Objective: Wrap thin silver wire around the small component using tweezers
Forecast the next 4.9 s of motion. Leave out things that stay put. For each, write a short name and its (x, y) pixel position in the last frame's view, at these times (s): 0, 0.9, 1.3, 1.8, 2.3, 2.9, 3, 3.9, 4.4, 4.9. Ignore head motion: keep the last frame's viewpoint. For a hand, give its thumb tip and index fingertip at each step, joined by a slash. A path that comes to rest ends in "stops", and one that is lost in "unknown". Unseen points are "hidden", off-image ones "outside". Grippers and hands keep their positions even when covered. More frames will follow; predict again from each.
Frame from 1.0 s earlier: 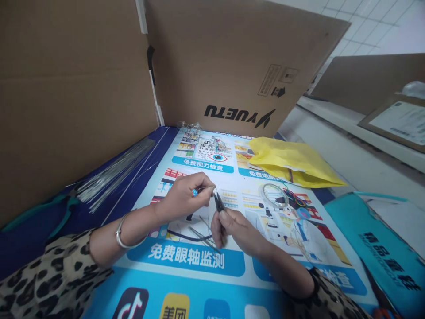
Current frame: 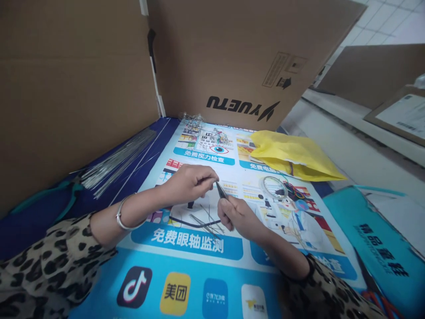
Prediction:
left hand: (213, 181)/(217, 184) (209, 177)/(210, 182) (209, 180)/(211, 185) (209, 179)/(210, 184) (205, 178)/(206, 182) (216, 178)/(218, 183) (218, 177)/(218, 183) (213, 171)/(206, 182) (215, 172)/(209, 183) (217, 175)/(212, 184)
right hand: (219, 198)/(225, 216) (222, 194)/(224, 207) (222, 193)/(223, 207) (220, 193)/(224, 207) (217, 197)/(223, 208) (221, 199)/(228, 217) (221, 200)/(228, 219) (220, 199)/(228, 200) (222, 195)/(233, 196) (221, 196)/(232, 197)

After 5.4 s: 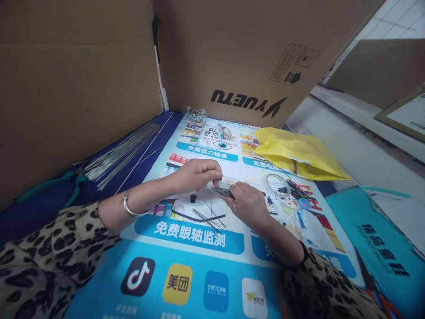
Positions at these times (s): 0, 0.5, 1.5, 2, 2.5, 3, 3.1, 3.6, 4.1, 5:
dark needle-nose pliers: (225, 192) (226, 192) (226, 191) (225, 191) (227, 191) (232, 184) (232, 184) (229, 187) (235, 179) (227, 173)
small silver wire piece with beads: (216, 183) (213, 184) (212, 183) (217, 185) (216, 180) (219, 176) (219, 174) (217, 175) (198, 152) (202, 166)
left hand: (221, 174)/(219, 183) (222, 173)/(219, 184) (221, 173)/(215, 183) (220, 178)/(222, 185) (217, 173)/(219, 178) (218, 174)/(215, 182) (218, 174)/(214, 183) (216, 174)/(218, 175) (201, 147)/(201, 153) (200, 175)/(204, 170)
right hand: (222, 194)/(231, 196) (222, 195)/(232, 197) (226, 190)/(234, 192) (227, 191)/(234, 195) (226, 192)/(234, 194) (227, 187)/(233, 190) (227, 188)/(233, 191) (225, 189)/(229, 196) (230, 181)/(235, 187) (222, 175)/(230, 180)

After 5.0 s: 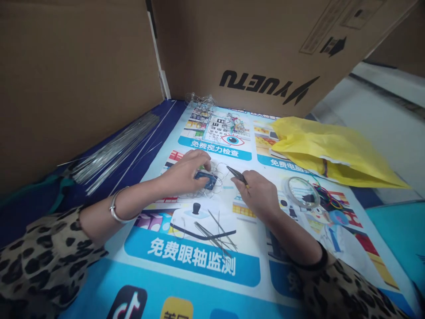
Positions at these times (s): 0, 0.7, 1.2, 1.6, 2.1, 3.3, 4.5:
dark needle-nose pliers: (238, 175) (237, 176) (232, 175) (230, 175) (228, 175) (231, 174) (227, 173)
left hand: (205, 179)/(209, 172) (209, 169)/(203, 172) (208, 167)/(205, 169) (208, 168)/(206, 171) (210, 169)/(205, 172) (208, 173)/(206, 174) (205, 169)/(207, 171)
right hand: (233, 179)/(242, 183) (232, 179)/(241, 183) (227, 177)/(237, 179) (229, 177)/(238, 178) (231, 177)/(239, 177) (230, 176)/(239, 177) (224, 177)/(234, 177)

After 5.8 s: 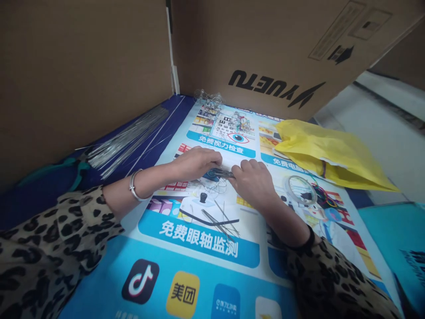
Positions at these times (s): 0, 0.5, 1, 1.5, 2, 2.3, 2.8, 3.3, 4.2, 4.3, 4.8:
dark needle-nose pliers: (226, 174) (227, 173) (230, 177) (235, 174) (229, 174) (229, 172) (231, 173) stops
right hand: (230, 178)/(236, 174) (236, 175)/(239, 176) (240, 179)/(241, 176) (243, 175)/(241, 172) (239, 174)/(238, 172) (239, 174)/(240, 173) (234, 176)/(236, 174) (236, 175)/(236, 173) (233, 176)/(235, 176) stops

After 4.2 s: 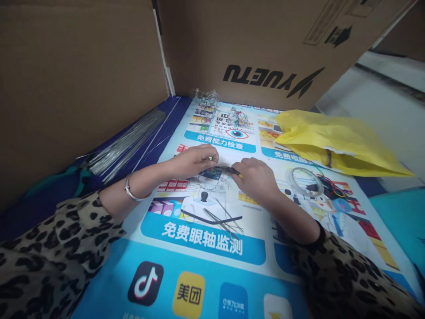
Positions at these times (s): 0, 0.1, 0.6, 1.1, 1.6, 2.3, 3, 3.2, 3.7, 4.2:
dark needle-nose pliers: (230, 170) (230, 170) (232, 172) (232, 173) (233, 172) (235, 174) (236, 176) stops
small silver wire piece with beads: (214, 161) (214, 161) (216, 165) (214, 166) (214, 166) (215, 168) stops
right hand: (234, 173)/(236, 172) (233, 173)/(235, 172) (235, 175)/(237, 174) (236, 175)/(237, 175) (237, 176)/(236, 174) (241, 177)/(240, 175) (243, 178)/(240, 175) (241, 177)/(239, 176) stops

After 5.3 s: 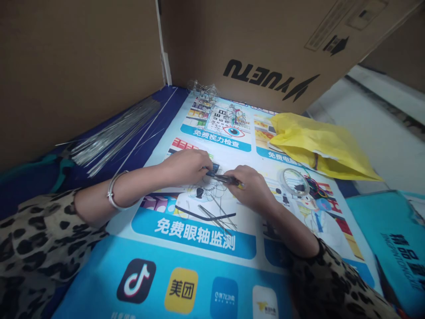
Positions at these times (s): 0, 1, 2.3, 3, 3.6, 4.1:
right hand: (228, 182)/(223, 179) (225, 182)/(221, 181) (241, 179)/(239, 182) (239, 177)/(237, 177) (236, 179)/(235, 182) (238, 179)/(237, 182)

